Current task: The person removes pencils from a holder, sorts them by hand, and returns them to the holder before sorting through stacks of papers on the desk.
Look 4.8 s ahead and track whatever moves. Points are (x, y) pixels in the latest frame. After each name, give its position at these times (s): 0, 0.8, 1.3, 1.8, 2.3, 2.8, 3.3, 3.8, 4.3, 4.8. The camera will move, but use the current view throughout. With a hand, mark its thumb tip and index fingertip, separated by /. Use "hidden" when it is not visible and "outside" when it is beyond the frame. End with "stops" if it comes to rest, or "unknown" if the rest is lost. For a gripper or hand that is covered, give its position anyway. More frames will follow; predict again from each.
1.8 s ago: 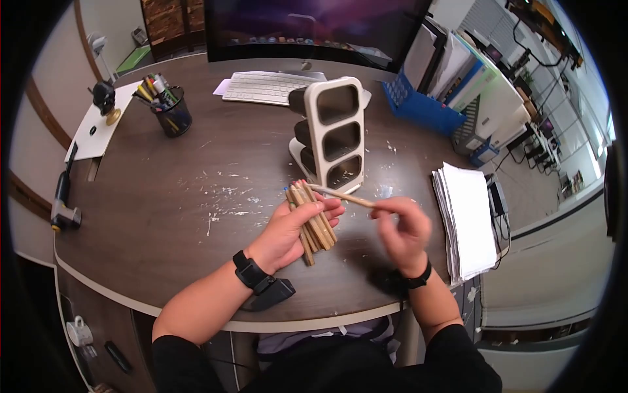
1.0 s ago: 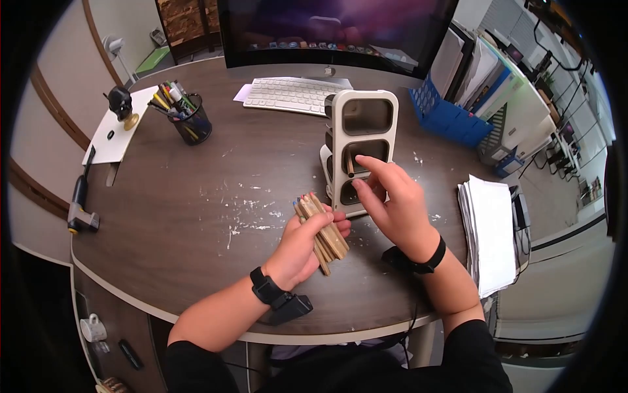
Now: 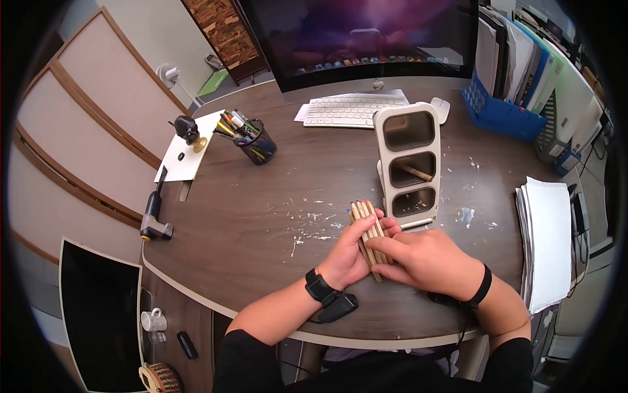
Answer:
bundle of wooden pencils: (370, 236) (369, 232) (365, 214) (376, 240) (375, 240) (375, 241) (375, 238) stops
wooden pencil: (416, 172) (416, 172) (416, 172) (416, 172) (416, 172) (408, 175) (403, 180) stops
right hand: (382, 268)/(383, 252) (395, 270)/(397, 255) (398, 266)/(409, 257) (418, 209)/(419, 179) (416, 204)/(415, 181) (418, 199)/(419, 173) (410, 211)/(407, 189) (392, 268)/(385, 253) (427, 189)/(424, 179) (390, 265)/(379, 244)

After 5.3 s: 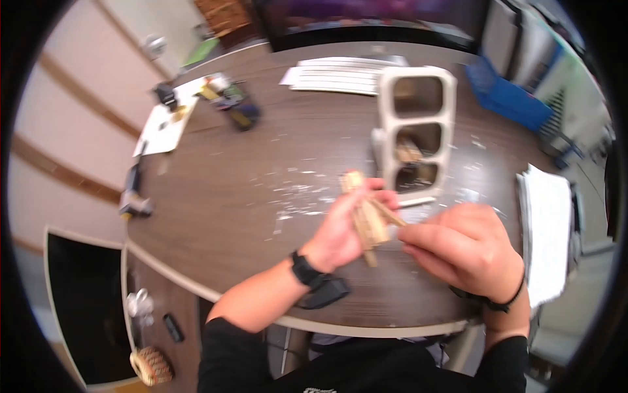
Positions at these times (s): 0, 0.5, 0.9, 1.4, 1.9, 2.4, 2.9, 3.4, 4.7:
wooden pencil: (389, 213) (412, 146) stops
wooden pencil: hidden hidden hidden (429, 182) (417, 143) stops
wooden pencil: hidden hidden hidden hidden hidden hidden (360, 185) (451, 161) (426, 146)
right hand: (415, 250)/(412, 234) (429, 182)/(427, 162) (392, 259)/(397, 248) (462, 214)/(470, 202) (433, 170)/(433, 160) (390, 253)/(386, 236) (392, 238)/(389, 223) (485, 196)/(478, 179) (397, 254)/(404, 244)

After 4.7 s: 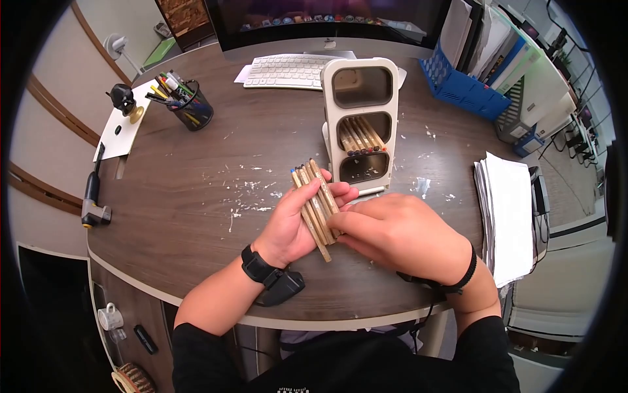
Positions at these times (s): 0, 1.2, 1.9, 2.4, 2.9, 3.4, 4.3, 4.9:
bundle of wooden pencils: (315, 209) (304, 203) (310, 208) (305, 203) (310, 211) (306, 208) (311, 213) (309, 218)
wooden pencil: (325, 193) (342, 98) stops
wooden pencil: hidden (311, 185) (350, 97) stops
wooden pencil: hidden hidden hidden (311, 190) (370, 101) (358, 97) stops
wooden pencil: hidden hidden hidden hidden hidden (306, 193) (393, 97) (365, 96)
left hand: (311, 179)/(326, 173) (293, 171)/(313, 166) (300, 174)/(319, 170) (294, 171)/(321, 167) (301, 175)/(328, 167) (294, 172)/(323, 168) (298, 173)/(329, 168) (294, 171)/(334, 167)
right hand: (351, 241)/(357, 230) (341, 238)/(336, 220) (371, 128)/(370, 94) (343, 236)/(343, 224) (393, 123)/(397, 102) (337, 236)/(330, 219) (426, 119)/(432, 102) (340, 244)/(330, 231)

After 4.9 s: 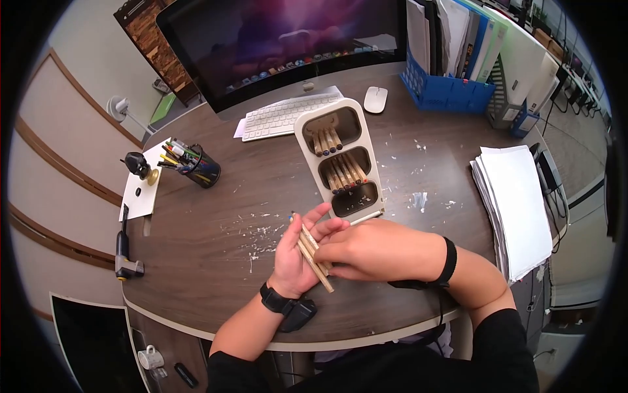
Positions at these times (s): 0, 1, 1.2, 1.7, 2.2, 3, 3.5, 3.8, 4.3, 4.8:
wooden pencil: (310, 237) (363, 134) (341, 135) stops
wooden pencil: hidden hidden hidden (306, 257) (368, 143) (347, 133) stops
wooden pencil: hidden (319, 251) (318, 250) (307, 246) (316, 247) (307, 238) (354, 132) stops
left hand: (292, 214)/(325, 204) (293, 213)/(330, 202) (291, 213)/(327, 202) (284, 212)/(323, 203) (288, 214)/(320, 219) (283, 214)/(333, 220) (278, 213)/(331, 215) (280, 214)/(332, 216) (281, 214)/(332, 213) (248, 195)/(247, 185)
right hand: (337, 272)/(327, 262) (391, 146)/(387, 130) (367, 157)/(364, 136) (332, 290)/(318, 276) (398, 166)/(399, 149) (338, 269)/(317, 260) (366, 159)/(362, 130) (369, 158)/(361, 127) (363, 167)/(356, 124) (388, 143)/(399, 123)

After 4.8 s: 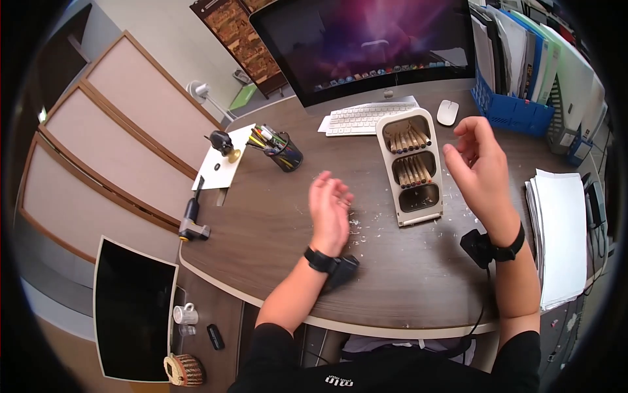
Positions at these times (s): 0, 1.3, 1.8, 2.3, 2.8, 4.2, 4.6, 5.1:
black mesh pen cup: (286, 155) (352, 259) (356, 257) (354, 253) (348, 250) hidden hidden (333, 203)
bunch of assorted pens: (266, 139) (329, 243) (338, 252) (339, 263) (312, 230) (362, 231) (331, 214) (389, 276)
pink pen: hidden hidden hidden hidden hidden hidden (403, 259) (431, 209)
white paint marker: hidden hidden hidden hidden (332, 232) (388, 242) (361, 226) (402, 269)
yellow pencil: hidden (335, 238) (353, 246) hidden hidden hidden hidden hidden
left hand: (329, 180)/(328, 172) (358, 285)/(342, 229) (367, 291)/(362, 236) (374, 275)/(368, 258) (329, 227)/(326, 219) (368, 210)/(372, 210) (343, 187)/(345, 187) (407, 260)/(411, 263)
right hand: (449, 148)/(459, 133) (375, 290)/(368, 238) (364, 284)/(365, 242) (370, 285)/(361, 244) (361, 283)/(361, 235) (407, 258)/(392, 265) (425, 272)/(419, 272) (439, 226)/(440, 221)

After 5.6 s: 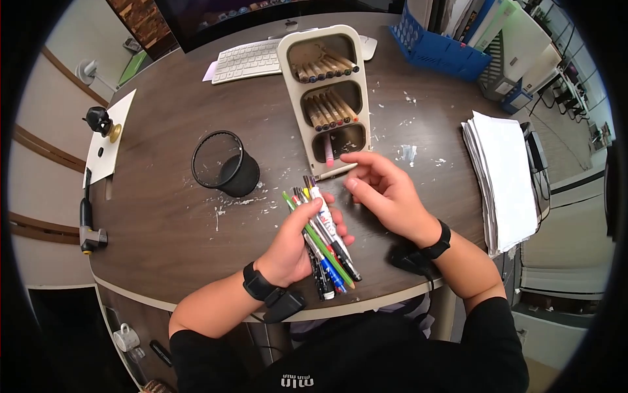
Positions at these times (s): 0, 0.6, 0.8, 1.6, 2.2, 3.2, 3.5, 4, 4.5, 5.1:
bunch of assorted pens: (320, 239) (316, 234) (316, 233) (311, 225) (306, 225) (312, 228) stops
white paint marker: (330, 226) (325, 219) (325, 218) (325, 211) (360, 172) (341, 151) stops
purple pencil: hidden hidden hidden hidden (301, 174) (322, 217) (325, 218) (368, 187) (349, 159) (349, 159)
yellow pencil: (306, 194) (301, 191) (302, 192) (304, 176) (298, 177) (312, 186) (314, 188) (326, 226) (325, 227) (350, 219)
left hand: (316, 200)/(332, 202) (304, 196)/(325, 184) (305, 197)/(323, 182) (310, 194)/(322, 178) (300, 189)/(316, 179) (318, 201)/(329, 168) (313, 197)/(329, 177) stops
right hand: (351, 186)/(343, 159) (348, 186)/(335, 152) (342, 184)/(327, 154) (349, 273)/(327, 240) (402, 202)/(401, 187) (358, 237)/(342, 203) (342, 280)/(316, 259) (373, 267)/(378, 256) (357, 256)/(343, 237) (372, 275)/(374, 264)

